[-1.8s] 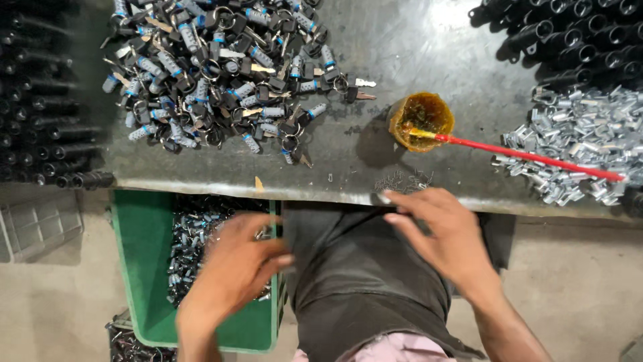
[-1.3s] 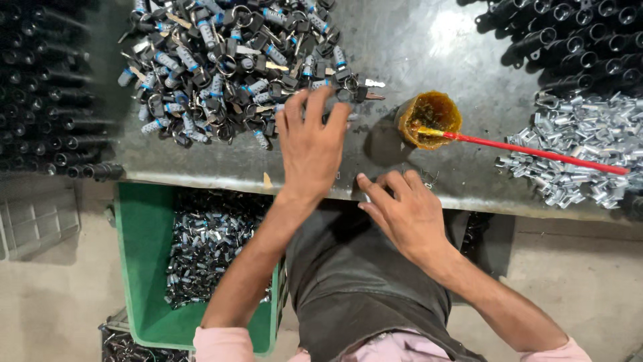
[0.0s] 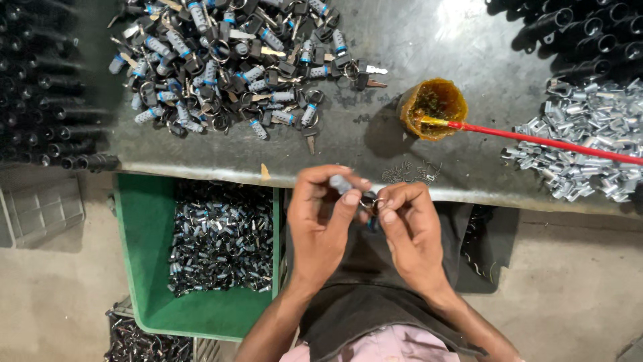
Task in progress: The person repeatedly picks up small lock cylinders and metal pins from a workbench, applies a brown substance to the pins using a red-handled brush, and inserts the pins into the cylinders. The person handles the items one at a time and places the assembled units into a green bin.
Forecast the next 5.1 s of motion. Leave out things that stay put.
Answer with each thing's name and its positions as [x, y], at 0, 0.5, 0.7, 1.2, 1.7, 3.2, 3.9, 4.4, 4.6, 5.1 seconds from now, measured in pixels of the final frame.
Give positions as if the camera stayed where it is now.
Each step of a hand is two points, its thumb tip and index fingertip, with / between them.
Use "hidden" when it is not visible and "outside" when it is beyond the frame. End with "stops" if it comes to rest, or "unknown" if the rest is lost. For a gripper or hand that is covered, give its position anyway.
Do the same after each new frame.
grey lock cylinder with keys: [344, 187] [362, 210] [365, 212] [372, 220] [377, 239] [364, 237] [382, 223] [362, 241] [360, 207] [368, 208]
grey lock cylinder with keys: hidden hidden hidden hidden hidden [368, 195] [355, 130] stops
left hand: [352, 194]/[342, 171] [361, 231]/[358, 218] [366, 234]/[360, 226] [357, 226]/[360, 224] [365, 237]/[371, 224] [368, 206]/[366, 201] [344, 196]/[357, 171] [367, 246]/[368, 229] [357, 217]/[365, 198] [358, 214]/[372, 202]
right hand: [382, 213]/[389, 206] [388, 221]/[397, 213] [380, 229]/[391, 223] [365, 239]/[375, 241] [387, 245]/[396, 243] [389, 201]/[397, 198] [399, 200]/[399, 197] [388, 226]/[394, 220] [389, 223]/[397, 217] [378, 219]/[385, 213]

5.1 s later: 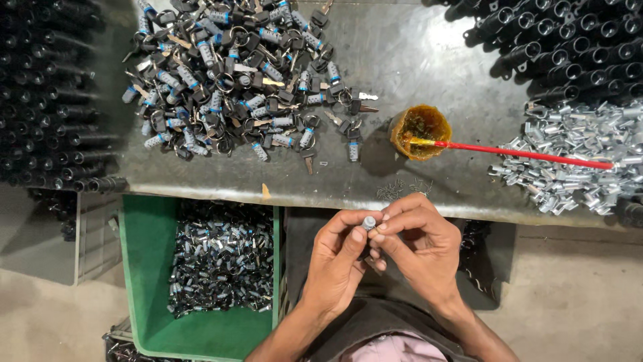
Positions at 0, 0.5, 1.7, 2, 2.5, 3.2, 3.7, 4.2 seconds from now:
red-handled brush: [510, 153] [510, 153] [510, 153] [510, 153] [510, 153] [510, 153] [510, 153] [516, 171]
grey lock cylinder with keys: [369, 224] [370, 202] hidden hidden hidden hidden hidden hidden
grey lock cylinder with keys: [354, 150] [354, 150] [354, 150] [354, 150] [331, 198] [364, 205] [372, 194] [384, 161]
left hand: [359, 230]/[373, 219] [358, 216]/[362, 205] [257, 233]/[245, 229] [363, 157]/[341, 144] [325, 191]/[347, 196] [356, 212]/[367, 204] [361, 208]/[363, 196] [369, 173]/[380, 169]
right hand: [378, 235]/[385, 229] [484, 181]/[504, 148] [391, 219]/[387, 198] [368, 219]/[367, 192] [376, 218]/[372, 210] [374, 214]/[381, 208] [482, 168]/[528, 133] [517, 168]/[514, 165]

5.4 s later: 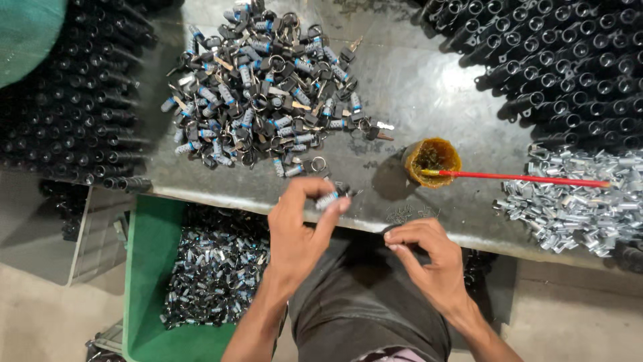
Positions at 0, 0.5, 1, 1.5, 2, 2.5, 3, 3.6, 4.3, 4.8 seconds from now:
red-handled brush: [514, 178] [514, 178] [514, 178] [514, 178] [514, 178] [514, 178] [514, 178] [514, 178] [537, 209] [509, 179]
grey lock cylinder with keys: [328, 200] [366, 231] [368, 223] [371, 218] [381, 226] [381, 226] [383, 224] [382, 215] [400, 182] hidden
left hand: [339, 201]/[328, 188] [381, 233]/[384, 234] [382, 226]/[372, 232] [370, 214]/[391, 216] [374, 232]/[382, 219] [374, 232]/[385, 221] [378, 229]/[387, 218] [370, 226]/[378, 212] [382, 188]/[394, 185] [273, 225]/[270, 208]
right hand: [394, 247]/[393, 240] [391, 241]/[394, 234] [384, 244]/[389, 241] [396, 238]/[401, 233] [387, 237]/[393, 230] [390, 238]/[395, 233] [391, 232]/[397, 227] [481, 198]/[508, 172] [532, 200]/[531, 196] [385, 232]/[383, 207]

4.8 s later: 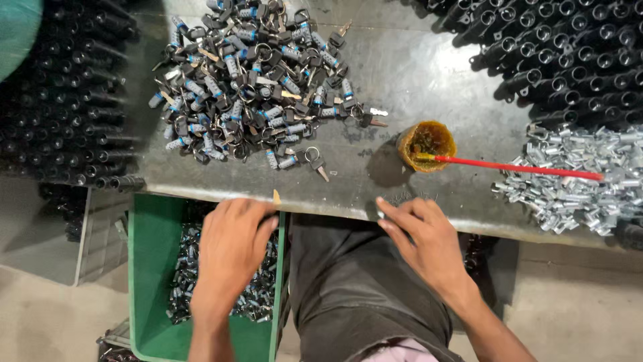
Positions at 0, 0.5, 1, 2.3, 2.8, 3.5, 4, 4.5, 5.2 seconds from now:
red-handled brush: [507, 167] [507, 167] [507, 167] [507, 167] [507, 167] [507, 167] [507, 167] [503, 163] [497, 157]
grey lock cylinder with keys: [287, 162] [295, 181] [358, 211] [350, 199] [313, 199] [359, 214] [365, 222] [382, 177] hidden
left hand: [269, 226]/[265, 208] [300, 187]/[288, 180] [351, 217]/[360, 204] [344, 204]/[355, 195] [308, 205]/[313, 196] [352, 222]/[359, 212] [360, 227]/[369, 217] [368, 184]/[376, 179] [316, 240]/[306, 235]
right hand: [381, 226]/[378, 201] [357, 226]/[355, 211] [373, 225]/[379, 224] [390, 209]/[388, 200] [348, 225]/[352, 194] [370, 223]/[375, 217] [375, 230]/[383, 223] [488, 164]/[496, 155] [439, 223]/[437, 207]

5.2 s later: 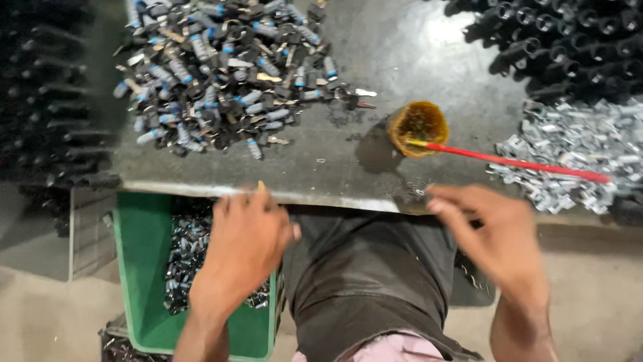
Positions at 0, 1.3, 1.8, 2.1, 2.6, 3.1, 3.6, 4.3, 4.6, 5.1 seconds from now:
red-handled brush: [508, 162] [508, 162] [508, 162] [508, 162] [537, 177] [512, 158] stops
grey lock cylinder with keys: hidden [364, 208] [376, 221] [382, 196] [389, 157] hidden hidden hidden hidden hidden
grey lock cylinder with keys: [312, 96] [312, 96] [312, 96] [312, 96] [312, 96] [312, 96] [318, 128] [353, 221] [354, 229] [353, 204]
left hand: [308, 231]/[298, 225] [359, 220]/[364, 208] [364, 226]/[376, 217] [371, 210]/[375, 196] [372, 165]/[386, 162] [245, 243]/[234, 233] [324, 133]/[311, 126] [380, 231]/[378, 232] [362, 234]/[361, 236] [353, 212]/[360, 195]
right hand: [440, 209]/[438, 192] [373, 223]/[380, 216] [382, 232]/[396, 216] [494, 156]/[525, 128] [513, 170]/[511, 168] [405, 212]/[403, 194] [382, 217]/[377, 195] [388, 237]/[395, 230] [375, 248]/[376, 239] [379, 222]/[387, 217]

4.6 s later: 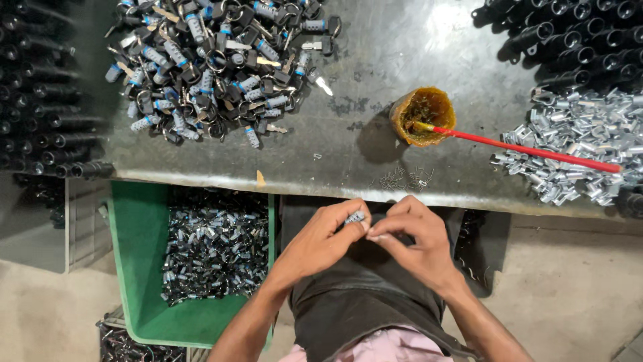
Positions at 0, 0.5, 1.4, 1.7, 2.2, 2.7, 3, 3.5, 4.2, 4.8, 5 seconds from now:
red-handled brush: [516, 147] [516, 147] [516, 147] [512, 147] [542, 165] [521, 137] stops
grey lock cylinder with keys: [355, 218] [352, 194] [372, 214] [384, 168] [394, 149] hidden hidden hidden hidden hidden hidden
grey lock cylinder with keys: hidden hidden hidden hidden hidden hidden hidden [291, 110] [351, 192] [365, 199] [368, 209]
left hand: [362, 224]/[361, 226] [354, 201]/[361, 184] [366, 216]/[381, 206] [371, 179]/[375, 168] [375, 157]/[387, 153] [262, 213]/[255, 207] [284, 107]/[283, 95] [291, 119]/[285, 105] [349, 197]/[357, 184] [353, 203]/[369, 193] [359, 207]/[378, 196]
right hand: [375, 238]/[376, 229] [379, 212]/[387, 207] [379, 221]/[399, 197] [485, 147]/[507, 137] [523, 154]/[520, 155] [367, 203]/[363, 178] [364, 202]/[359, 185] [379, 206]/[385, 203] [364, 210]/[373, 201] [376, 211]/[383, 203] [377, 218]/[398, 187]

